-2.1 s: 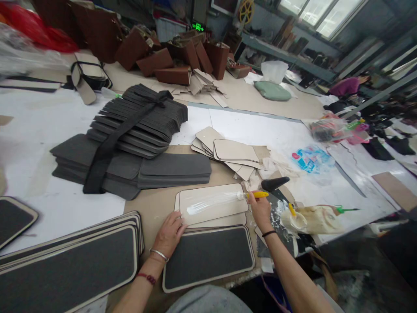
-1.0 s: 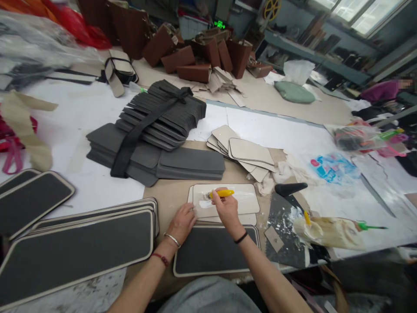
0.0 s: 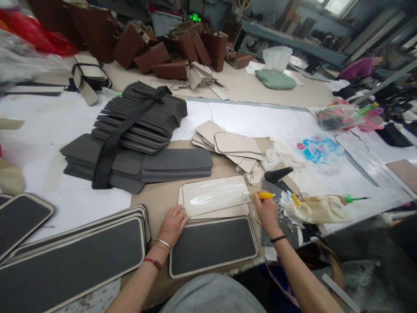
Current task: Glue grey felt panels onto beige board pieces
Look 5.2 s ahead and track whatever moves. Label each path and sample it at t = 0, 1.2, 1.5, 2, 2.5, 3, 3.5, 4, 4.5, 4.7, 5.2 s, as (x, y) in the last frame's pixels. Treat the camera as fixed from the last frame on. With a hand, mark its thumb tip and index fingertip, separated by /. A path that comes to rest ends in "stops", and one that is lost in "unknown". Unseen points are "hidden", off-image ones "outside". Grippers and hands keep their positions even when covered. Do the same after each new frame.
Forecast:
yellow-handled glue brush: (260, 196) (247, 179) (260, 175) (213, 149) (210, 155) (243, 157) (252, 166) (224, 164) (222, 167) (204, 173) (201, 183)
grey felt panel: (177, 159) (177, 159) (177, 159) (177, 159) (177, 159) (181, 157) (183, 151) (186, 155) (181, 160) (178, 149) (181, 155)
left hand: (189, 215)/(188, 215) (189, 215)/(189, 213) (186, 214)/(189, 214) (178, 172)/(177, 165) (177, 175)/(171, 165) (177, 168)/(177, 163) (173, 166)/(173, 164) (175, 169)/(175, 171) (170, 172)/(172, 171) (167, 171)/(167, 171) (167, 172)/(168, 172)
right hand: (256, 192)/(256, 195) (243, 176)/(242, 179) (254, 172)/(256, 176) (212, 152)/(214, 155) (208, 160)/(213, 160) (236, 152)/(235, 160) (248, 162)/(246, 169) (223, 149)/(219, 162) (218, 159)/(217, 165) (206, 166)/(203, 171) (199, 177)/(200, 184)

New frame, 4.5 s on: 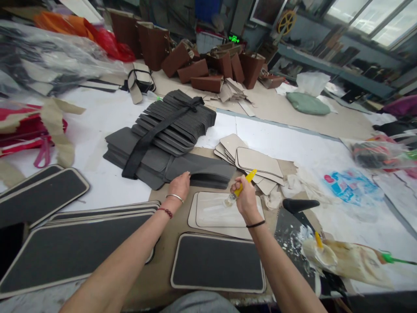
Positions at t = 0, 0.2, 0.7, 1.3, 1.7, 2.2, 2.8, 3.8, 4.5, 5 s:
yellow-handled glue brush: (242, 185) (223, 186) (217, 196) (240, 182) (250, 177) (252, 186) (254, 195) (235, 188) (254, 197) (279, 197)
grey felt panel: (202, 168) (202, 157) (203, 163) (201, 168) (207, 170) (214, 190) (214, 188) (216, 192) (233, 199) (260, 201)
grey felt panel: (202, 170) (203, 159) (203, 165) (201, 172) (207, 173) (213, 188) (212, 184) (212, 183) (218, 184) (200, 163)
left hand: (189, 177)/(190, 176) (186, 175)/(186, 175) (187, 177)/(187, 177) (187, 183)/(192, 180) (203, 196)/(200, 205) (194, 184)/(190, 181) (193, 186)/(196, 193) (213, 200)/(208, 179) (228, 215)/(229, 200) (176, 165)/(185, 162)
right hand: (241, 176)/(238, 182) (226, 179)/(221, 184) (217, 189)/(215, 195) (232, 168)/(236, 178) (243, 175)/(242, 180) unknown

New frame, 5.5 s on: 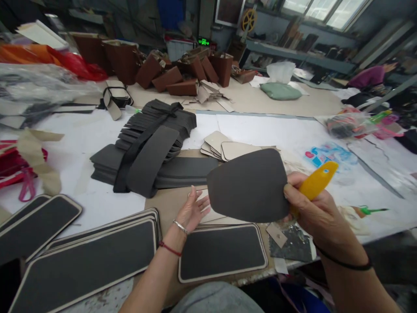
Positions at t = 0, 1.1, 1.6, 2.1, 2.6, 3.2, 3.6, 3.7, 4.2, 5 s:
yellow-handled glue brush: (311, 189) (253, 194) (254, 194) (256, 192) (261, 192) (264, 192) (278, 209) (281, 215) (283, 240) (274, 250)
beige board piece: (208, 215) (208, 215) (220, 207) (216, 207) (221, 205) (223, 202) (226, 210) (227, 214) (221, 232) (216, 247)
grey felt panel: (249, 185) (222, 201) (225, 200) (224, 201) (228, 200) (228, 199) (231, 207) (232, 212) (228, 236) (224, 252)
left hand: (195, 187)/(203, 192) (197, 208)/(195, 213) (197, 208)/(195, 214) (197, 208)/(192, 208) (195, 203)/(193, 209) (198, 199)/(193, 205) (196, 204)/(188, 213) (196, 208)/(189, 217) (191, 230)/(183, 239) (189, 247)/(180, 260)
right hand: (285, 187)/(284, 192) (255, 198)/(255, 198) (256, 198)/(256, 199) (255, 195)/(257, 196) (254, 195)/(257, 199) (256, 194)/(260, 197) (267, 208)/(271, 213) (269, 215)/(273, 220) (271, 239)/(276, 245) (265, 250)/(268, 256)

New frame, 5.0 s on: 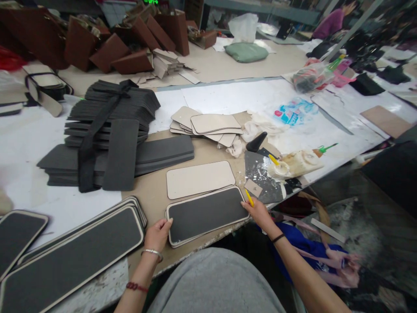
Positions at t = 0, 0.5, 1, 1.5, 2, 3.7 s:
yellow-handled glue brush: (251, 200) (251, 200) (246, 199) (247, 198) (247, 198) (202, 167)
left hand: (174, 218)/(168, 231) (172, 219)/(166, 232) (170, 220)/(166, 226) (170, 219)/(166, 226) (171, 220)/(166, 226) (178, 199)/(176, 190)
right hand: (243, 202)/(247, 206) (242, 202)/(247, 206) (240, 202)/(245, 205) (240, 201)/(244, 205) (239, 201)/(245, 205) (196, 168)/(197, 170)

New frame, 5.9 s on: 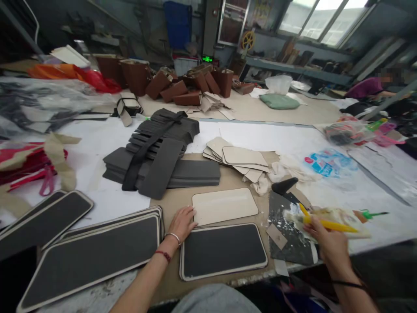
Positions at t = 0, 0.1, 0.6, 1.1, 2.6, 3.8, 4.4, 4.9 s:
yellow-handled glue brush: hidden (274, 206) (211, 193) (262, 188) (238, 205) (237, 208) (206, 196) (265, 195)

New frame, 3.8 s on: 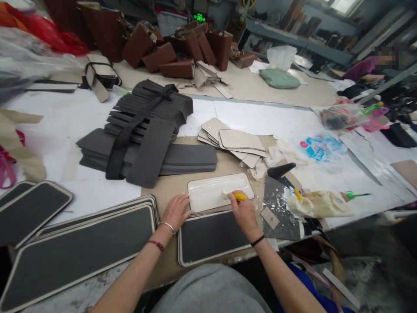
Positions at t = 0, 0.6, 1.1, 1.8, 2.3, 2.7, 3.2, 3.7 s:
yellow-handled glue brush: (236, 196) (203, 183) (263, 181) (229, 165) (172, 143) (202, 136) (271, 184) (256, 190)
grey felt panel: (151, 151) (151, 151) (151, 151) (151, 151) (149, 153) (174, 121) (225, 188) (223, 193)
left hand: (191, 211)/(191, 203) (191, 211)/(191, 202) (189, 211)/(190, 203) (186, 199)/(188, 195) (160, 176)/(154, 167) (139, 160)/(143, 161) (194, 188)/(193, 187) (193, 190)/(190, 195)
right hand: (228, 196)/(226, 198) (200, 180)/(198, 183) (259, 179)/(258, 183) (224, 163)/(222, 168) (163, 143)/(168, 145) (185, 135)/(190, 144) (256, 179)/(263, 186) (252, 192)/(252, 194)

